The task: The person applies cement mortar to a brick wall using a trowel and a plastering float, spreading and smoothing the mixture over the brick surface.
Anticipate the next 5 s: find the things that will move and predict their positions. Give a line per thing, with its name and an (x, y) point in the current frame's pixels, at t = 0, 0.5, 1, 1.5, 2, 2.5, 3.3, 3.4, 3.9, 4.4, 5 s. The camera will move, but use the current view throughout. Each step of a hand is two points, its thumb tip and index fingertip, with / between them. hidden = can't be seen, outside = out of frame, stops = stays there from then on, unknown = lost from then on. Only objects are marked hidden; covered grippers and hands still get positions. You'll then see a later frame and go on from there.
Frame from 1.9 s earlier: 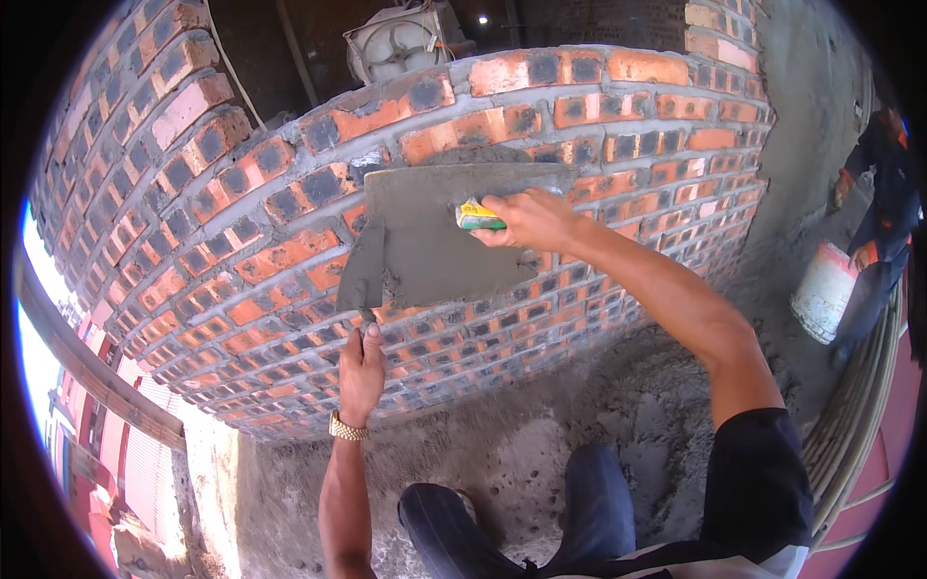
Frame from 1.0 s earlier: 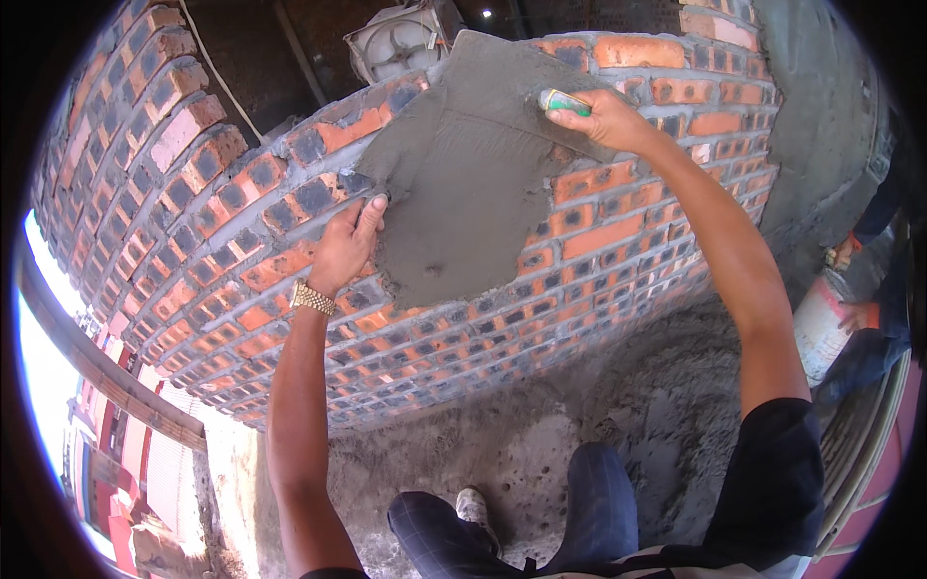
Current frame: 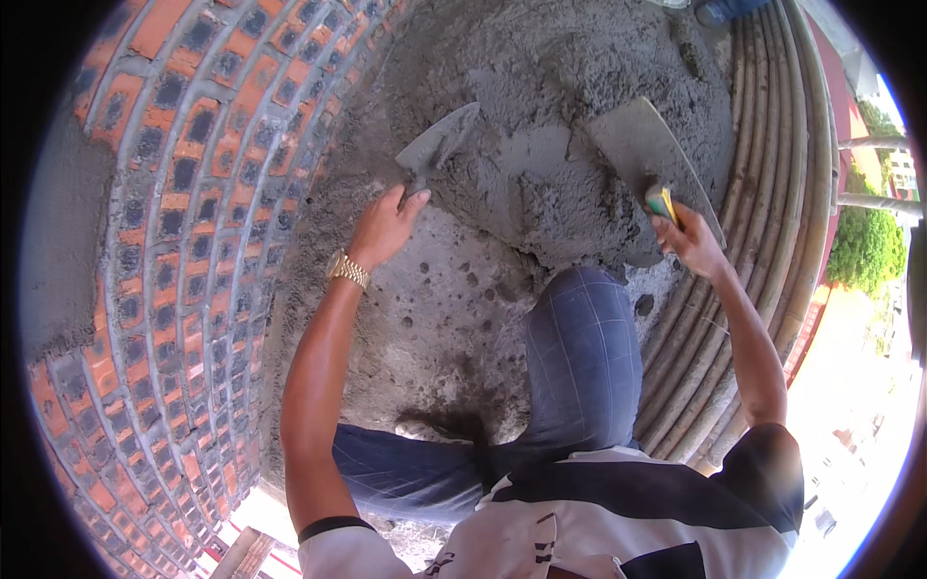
rectangular plastering float with yellow-green handle: (655, 174) (587, 283) (486, 344) hidden hidden hidden hidden hidden hidden hidden hidden
pointed steel trowel: (436, 143) (521, 236) (201, 430) hidden hidden hidden hidden hidden hidden hidden hidden
left hand: (421, 188)/(402, 205) (513, 248)/(489, 262) (487, 222)/(473, 200) unknown
right hand: (656, 215)/(655, 220) (601, 299)/(595, 284) (442, 153)/(418, 120) unknown

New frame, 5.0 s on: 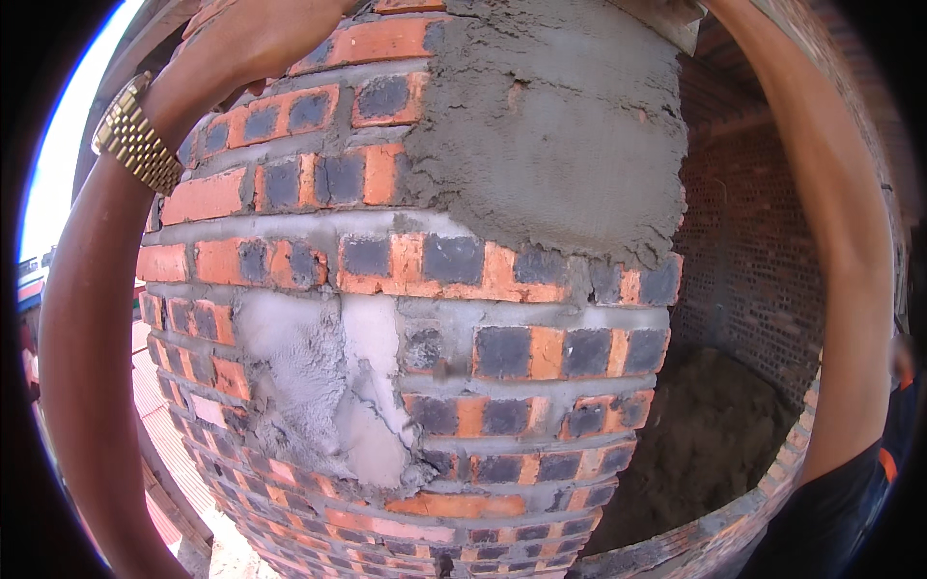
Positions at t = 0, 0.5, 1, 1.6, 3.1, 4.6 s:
rectangular plastering float with yellow-green handle: (663, 19) (639, 0) (638, 7) outside (744, 375) hidden
pointed steel trowel: hidden outside (150, 1) hidden (618, 472) outside
left hand: outside/(325, 21) outside/(318, 20) (134, 29)/(110, 70) outside (585, 532)/(569, 563) outside
right hand: outside outside outside outside (768, 371)/(754, 399) unknown

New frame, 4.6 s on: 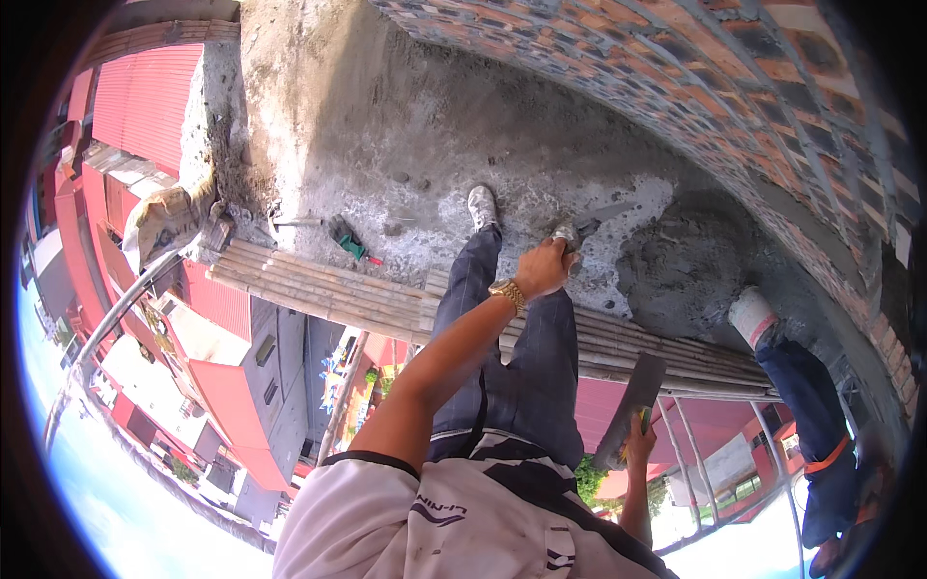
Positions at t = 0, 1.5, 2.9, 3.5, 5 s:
rectangular plastering float with yellow-green handle: (632, 413) (628, 311) (632, 284) (602, 275) hidden
pointed steel trowel: (594, 221) (525, 112) (657, 250) (635, 257) hidden
left hand: (574, 254)/(558, 247) (515, 126)/(499, 134) (647, 246)/(646, 229) (632, 261)/(623, 244) (796, 464)/(755, 412)
right hand: (635, 415)/(632, 425) (632, 323)/(636, 325) (628, 271)/(624, 277) (597, 282)/(601, 279) unknown

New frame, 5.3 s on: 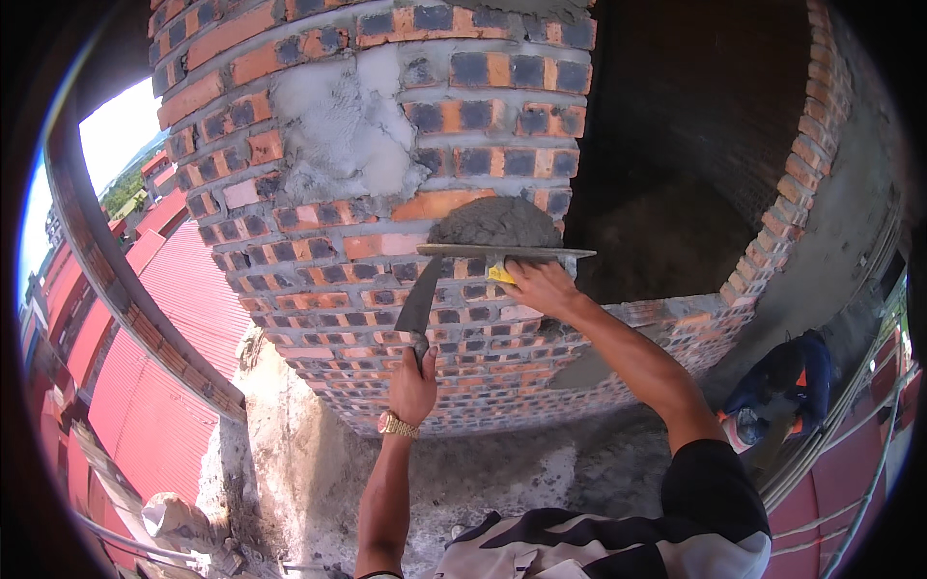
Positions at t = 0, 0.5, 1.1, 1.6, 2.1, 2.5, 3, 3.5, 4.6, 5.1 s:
rectangular plastering float with yellow-green handle: (505, 258) (509, 153) (520, 19) outside outside outside (634, 278) (651, 500) (593, 472) (548, 479)
pointed steel trowel: (419, 304) (409, 211) (399, 68) outside outside outside (484, 344) (618, 465) (623, 493) (597, 523)
left hand: (432, 349)/(418, 356) (422, 261)/(418, 275) (403, 120)/(394, 148) outside outside outside (462, 381)/(455, 405) (610, 476)/(593, 490) (609, 463)/(594, 467) (557, 474)/(548, 485)
right hand: (506, 285)/(511, 261) (514, 188)/(530, 169) (519, 40)/(534, 27) outside unknown

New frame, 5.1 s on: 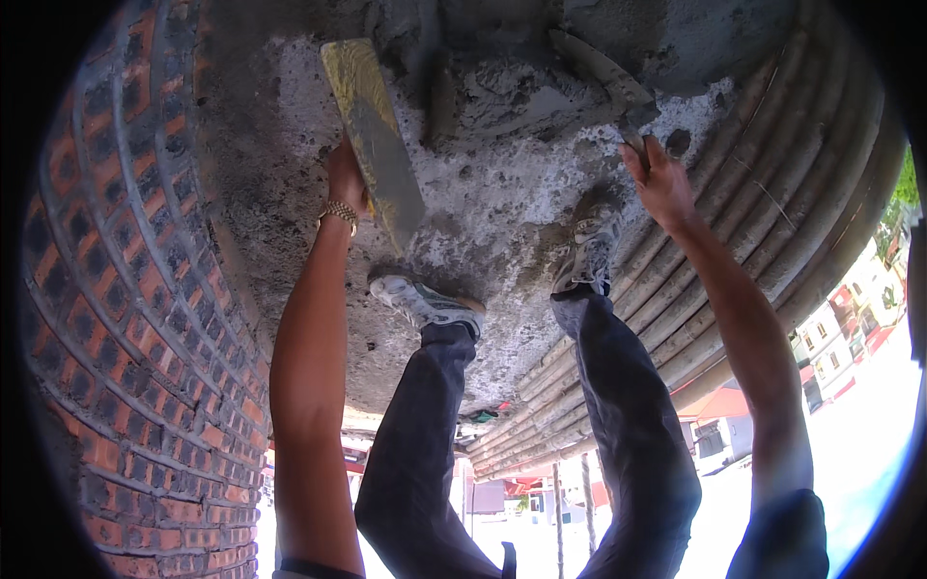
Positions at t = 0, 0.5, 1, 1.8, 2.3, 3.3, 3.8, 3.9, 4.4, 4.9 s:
rectangular plastering float with yellow-green handle: (372, 142) (403, 191) outside (172, 578) hidden hidden hidden hidden (238, 500) (305, 37)
pointed steel trowel: (608, 84) (462, 153) hidden hidden hidden hidden hidden hidden hidden hidden
left hand: (363, 115)/(395, 140) (365, 233)/(391, 218) outside outside/(163, 557) unknown
right hand: (620, 152)/(639, 154) (485, 299)/(515, 286) unknown

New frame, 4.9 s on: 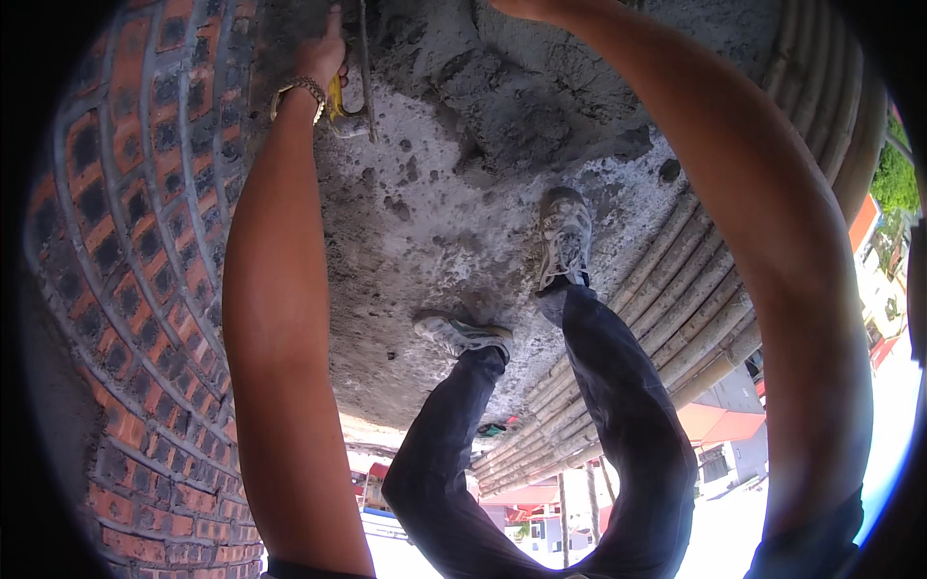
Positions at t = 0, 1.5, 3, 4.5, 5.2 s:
rectangular plastering float with yellow-green handle: (356, 72) (378, 559) (217, 362) hidden (172, 542)
pointed steel trowel: hidden outside (185, 230) hidden outside
left hand: (343, 13)/(345, 52) (360, 565)/(357, 543) (230, 390)/(222, 358) unknown
right hand: outside outside (144, 198)/(142, 201) unknown

